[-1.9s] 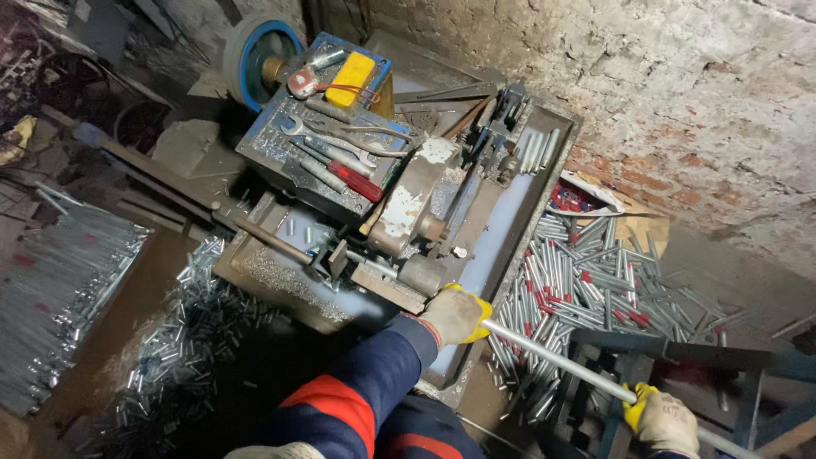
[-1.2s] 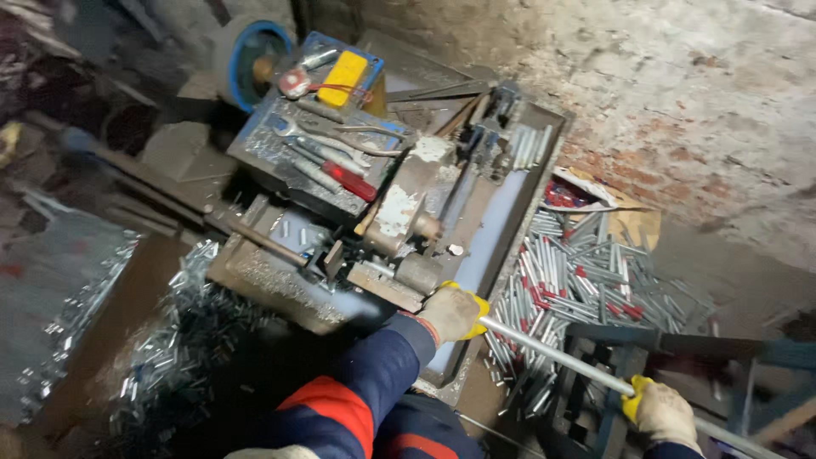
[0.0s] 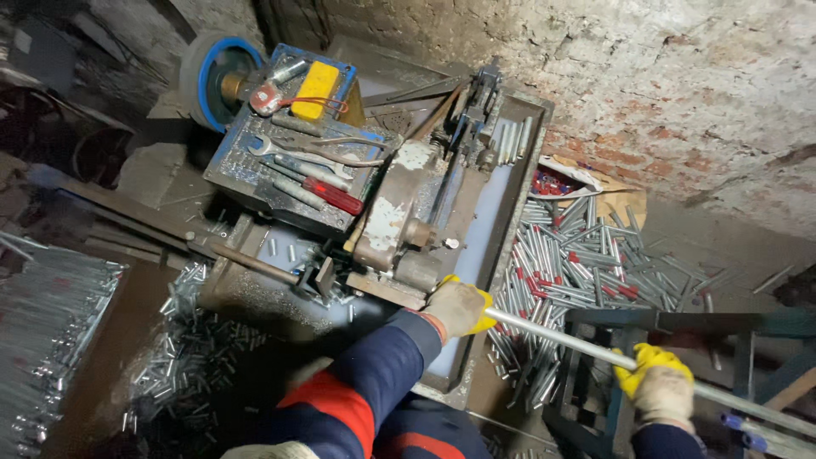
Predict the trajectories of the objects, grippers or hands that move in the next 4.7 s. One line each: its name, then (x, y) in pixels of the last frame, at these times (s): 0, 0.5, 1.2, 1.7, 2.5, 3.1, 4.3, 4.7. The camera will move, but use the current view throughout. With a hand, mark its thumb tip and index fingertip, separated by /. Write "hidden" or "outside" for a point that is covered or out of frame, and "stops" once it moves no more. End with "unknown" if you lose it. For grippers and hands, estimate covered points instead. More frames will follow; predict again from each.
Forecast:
right hand: (613, 357)/(635, 360) (594, 380)/(615, 377) (611, 369)/(629, 367) (642, 379)/(651, 373) (634, 384)/(640, 383) (623, 365)/(631, 373) (629, 368)/(637, 371) (591, 362)/(617, 355)

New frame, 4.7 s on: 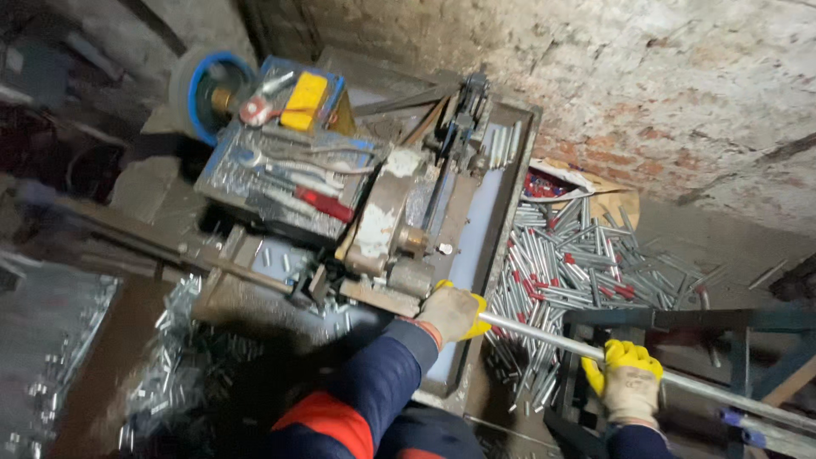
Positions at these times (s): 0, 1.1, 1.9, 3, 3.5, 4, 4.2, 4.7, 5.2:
right hand: (586, 365)/(612, 357) (599, 367)/(605, 365) (633, 377)/(641, 378) (616, 370)/(625, 374) (619, 363)/(628, 371) (589, 362)/(620, 355) (589, 356)/(614, 370) (600, 364)/(609, 364) (596, 361)/(619, 360)

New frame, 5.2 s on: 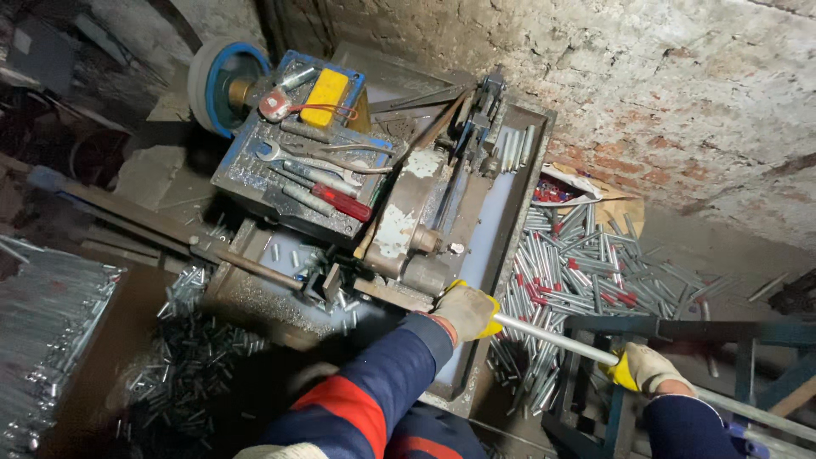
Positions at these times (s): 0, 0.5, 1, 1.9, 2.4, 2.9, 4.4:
left hand: (503, 329)/(485, 320) (495, 340)/(476, 331) (490, 337)/(478, 330) (489, 334)/(478, 327) (487, 334)/(477, 327) (489, 334)/(478, 326) (496, 327)/(480, 323)
right hand: (600, 368)/(623, 367) (636, 386)/(646, 390) (632, 374)/(641, 385) (616, 369)/(627, 384) (611, 370)/(621, 378) (611, 364)/(621, 376) (596, 368)/(618, 361)

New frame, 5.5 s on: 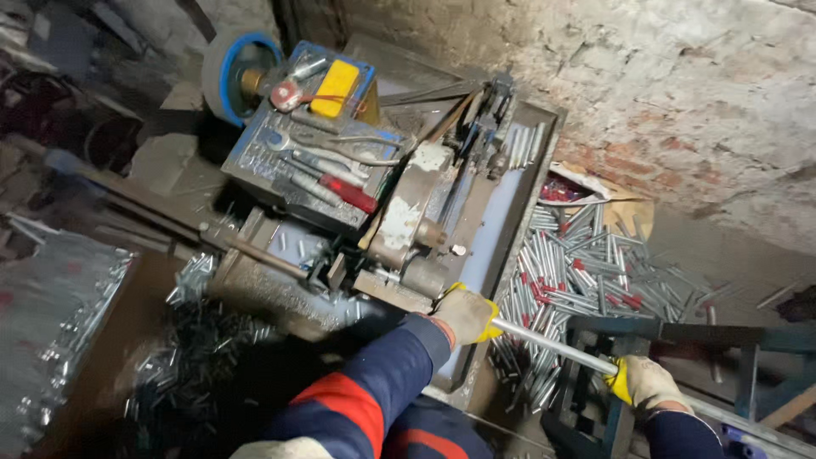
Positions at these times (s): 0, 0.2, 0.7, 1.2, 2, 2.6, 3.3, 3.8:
right hand: (605, 376)/(615, 379) (606, 368)/(611, 367) (647, 389)/(653, 383) (639, 398)/(643, 392) (619, 376)/(630, 391) (627, 384)/(630, 380) (625, 371)/(632, 376) (599, 369)/(623, 375)

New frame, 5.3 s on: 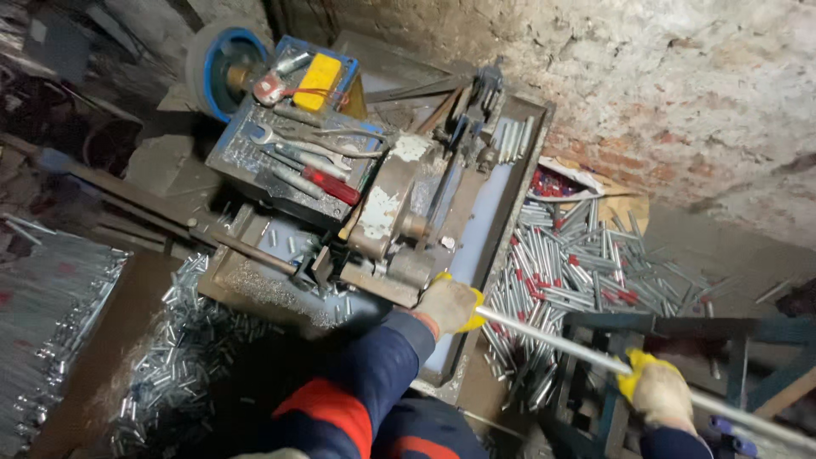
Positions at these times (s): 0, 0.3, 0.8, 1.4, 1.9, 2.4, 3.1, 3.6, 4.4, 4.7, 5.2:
left hand: (479, 314)/(467, 314) (478, 327)/(464, 321) (474, 329)/(463, 324) (475, 328)/(464, 323) (471, 328)/(463, 322) (483, 331)/(467, 322) (487, 330)/(471, 319) stops
right hand: (621, 377)/(628, 356) (629, 391)/(635, 387) (622, 391)/(637, 388) (612, 378)/(623, 382) (602, 367)/(616, 382) (611, 378)/(619, 379) (614, 373)/(622, 377) (591, 368)/(616, 365) (600, 372)/(612, 374) (608, 376)/(624, 372) (636, 388)/(642, 371)

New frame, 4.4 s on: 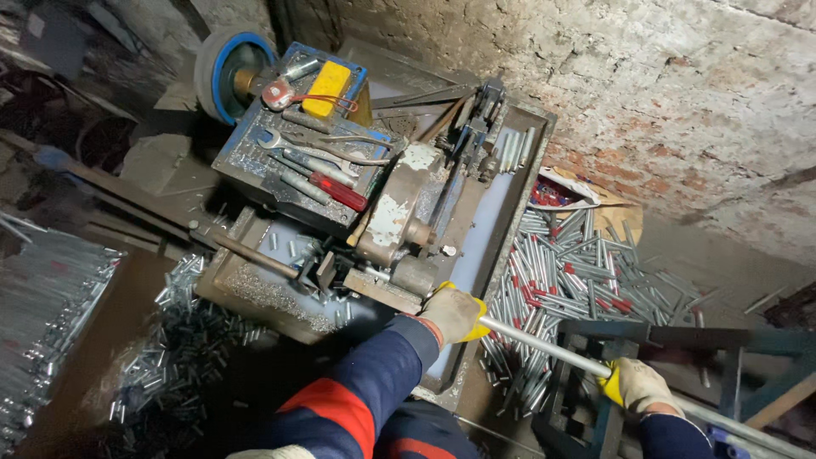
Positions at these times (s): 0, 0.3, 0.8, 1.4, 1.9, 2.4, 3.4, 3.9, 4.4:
right hand: (596, 377)/(608, 380) (603, 382)/(619, 377) (631, 394)/(637, 377) (628, 384)/(639, 395) (626, 396)/(634, 393) (613, 385)/(622, 386) (611, 384)/(622, 389) (614, 377)/(623, 382) (615, 376)/(625, 379)

